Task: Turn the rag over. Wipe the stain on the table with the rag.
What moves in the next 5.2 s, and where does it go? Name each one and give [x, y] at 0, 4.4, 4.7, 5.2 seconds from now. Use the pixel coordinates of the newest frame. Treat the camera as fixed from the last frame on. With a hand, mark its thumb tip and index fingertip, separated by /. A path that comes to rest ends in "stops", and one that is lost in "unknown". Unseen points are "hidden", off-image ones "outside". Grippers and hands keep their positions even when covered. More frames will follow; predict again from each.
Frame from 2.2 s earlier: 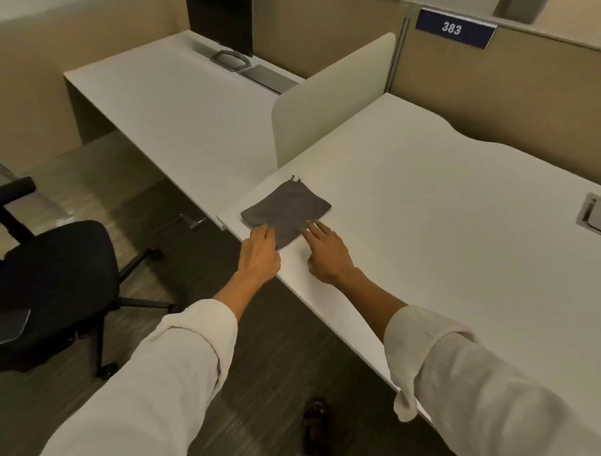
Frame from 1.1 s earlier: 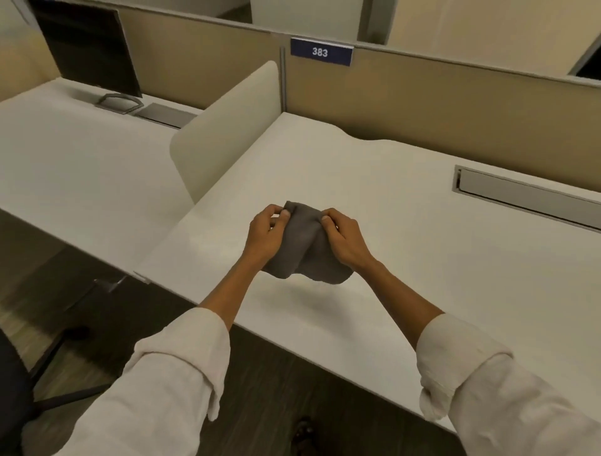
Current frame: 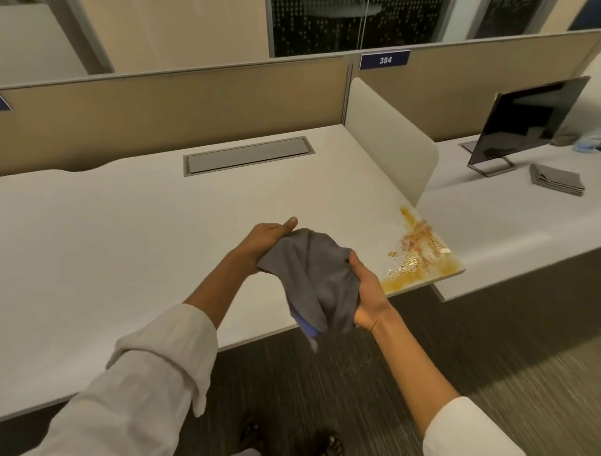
grey and blue rag: [316, 278] [426, 275] [365, 273] [426, 258]
left hand: [298, 218]/[294, 242] [343, 256]/[335, 253] [332, 252]/[323, 246] [350, 243]/[343, 237]
right hand: [349, 250]/[322, 257] [409, 291]/[407, 297] [340, 287]/[344, 284] [411, 269]/[415, 278]

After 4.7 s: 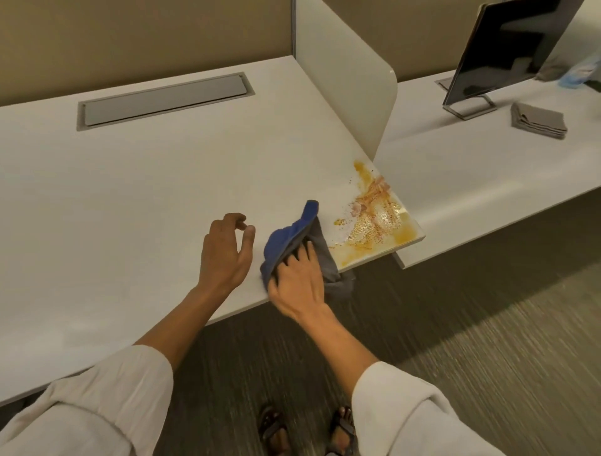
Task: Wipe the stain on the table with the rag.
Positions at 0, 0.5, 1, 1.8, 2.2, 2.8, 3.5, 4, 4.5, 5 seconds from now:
grey and blue rag: [299, 250] [378, 227] [335, 224] [351, 229] [371, 203] [372, 218] [368, 214] [335, 170] [360, 194] [334, 154]
left hand: [251, 227]/[243, 219] [278, 213]/[272, 205] [296, 199]/[288, 192] [300, 171]/[292, 166] [304, 170]/[295, 165] [313, 156]/[307, 151] [308, 146]/[301, 143] [295, 148]/[284, 146] [305, 138]/[295, 136] [290, 141]/[282, 138]
right hand: [268, 270]/[278, 263] [360, 239]/[366, 249] [309, 239]/[313, 233] [321, 233]/[324, 236] [353, 182]/[358, 191] [355, 203]/[359, 212] [346, 202]/[344, 202] [306, 162]/[307, 163] [347, 179]/[356, 183] [315, 134]/[318, 140]

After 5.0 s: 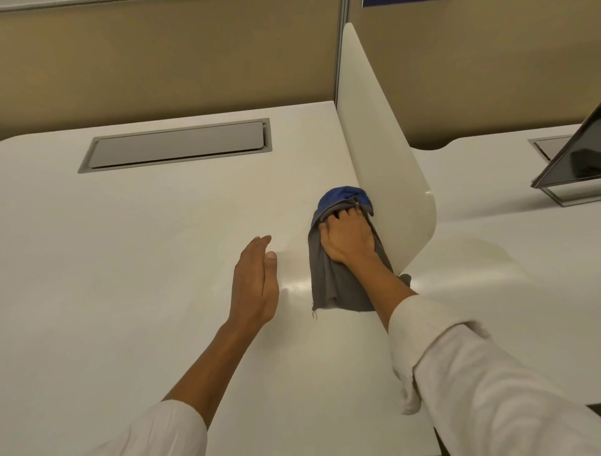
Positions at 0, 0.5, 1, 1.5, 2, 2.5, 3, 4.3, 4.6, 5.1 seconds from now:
grey and blue rag: [346, 250] [289, 284] [294, 378] [356, 312] [308, 254] [214, 382] [349, 357] [374, 396] [450, 411] outside
left hand: [267, 255]/[267, 238] [227, 275]/[229, 257] [220, 293]/[221, 272] [213, 303]/[209, 281] [169, 313]/[169, 288] [144, 314]/[148, 287] [191, 307]/[194, 282] [279, 327]/[285, 295] [310, 359]/[314, 320] [412, 377]/[398, 337]
right hand: [324, 222]/[330, 226] [240, 293]/[244, 278] [259, 394]/[259, 369] [334, 285]/[342, 277] [269, 239]/[281, 237] [162, 388]/[169, 361] [328, 321]/[339, 320] [356, 376]/[363, 365] [498, 399]/[479, 382] [552, 441]/[489, 406]

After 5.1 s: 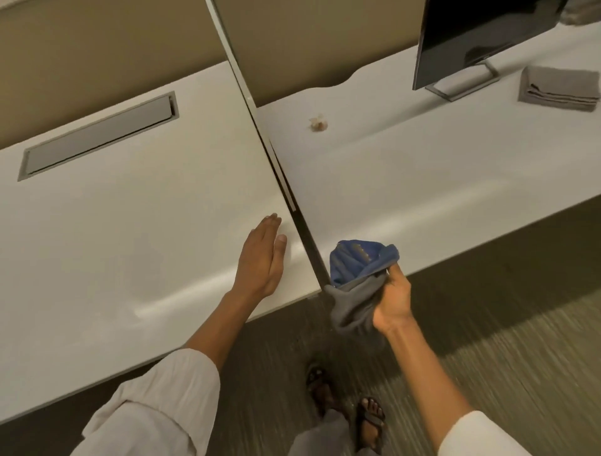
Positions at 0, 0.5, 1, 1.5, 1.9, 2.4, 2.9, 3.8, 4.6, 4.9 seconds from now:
grey and blue rag: [359, 282] [330, 276] [310, 237] [322, 271] [305, 240] [312, 272] [297, 236] [306, 406] [261, 298] [254, 281]
left hand: [282, 237]/[278, 218] [279, 206]/[270, 192] [265, 202]/[255, 193] [270, 201]/[260, 191] [262, 205]/[254, 195] [255, 193]/[249, 183] [227, 201]/[231, 190] [249, 283]/[262, 260] unknown
right hand: [386, 251]/[355, 249] [334, 263]/[314, 267] [295, 242]/[289, 248] [304, 283]/[300, 280] [291, 236]/[287, 246] [299, 273]/[294, 282] [273, 213]/[286, 222] [326, 411]/[310, 400] unknown

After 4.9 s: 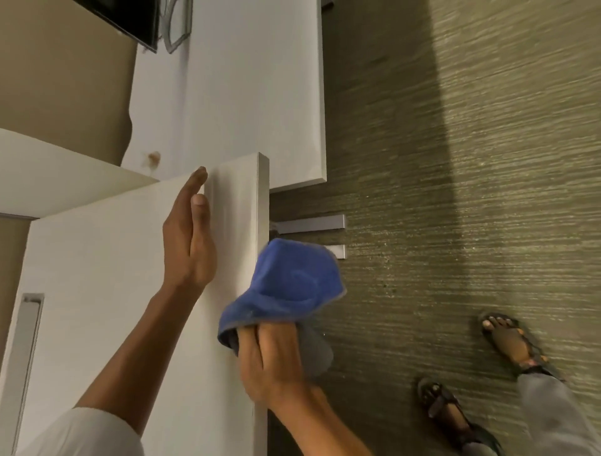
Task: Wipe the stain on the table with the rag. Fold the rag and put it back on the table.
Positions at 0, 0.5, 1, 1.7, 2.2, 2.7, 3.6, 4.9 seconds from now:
grey and blue rag: [285, 293] [266, 150] [269, 322] [331, 178] [376, 307] outside outside outside
left hand: [194, 193]/[201, 171] [178, 172]/[187, 150] [160, 165]/[173, 144] [135, 210]/[160, 196] [237, 381]/[310, 351] outside outside outside
right hand: [463, 330]/[458, 312] [255, 153]/[249, 160] [234, 313]/[238, 341] [372, 124]/[335, 131] [426, 187]/[367, 197] [374, 348]/[336, 420] outside unknown

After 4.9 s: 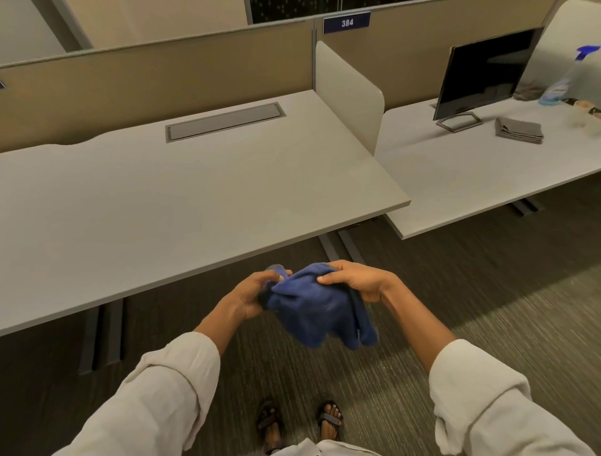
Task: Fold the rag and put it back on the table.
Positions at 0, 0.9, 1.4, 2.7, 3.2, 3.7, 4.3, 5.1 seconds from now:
grey and blue rag: [317, 306] [312, 284] [323, 274] [302, 294] [297, 290] [287, 299] [267, 259] [260, 277]
left hand: [286, 280]/[290, 279] [272, 231]/[273, 223] [278, 243]/[282, 238] [306, 277]/[301, 277] [292, 274]/[295, 274] [266, 282]/[269, 282] [226, 231]/[226, 229] [222, 272]/[217, 257]
right hand: [315, 281]/[309, 283] [355, 283]/[365, 287] [352, 269]/[366, 280] [315, 267]/[312, 265] [312, 274]/[328, 266] [313, 264]/[305, 262] [292, 212]/[281, 232] [248, 246]/[243, 246]

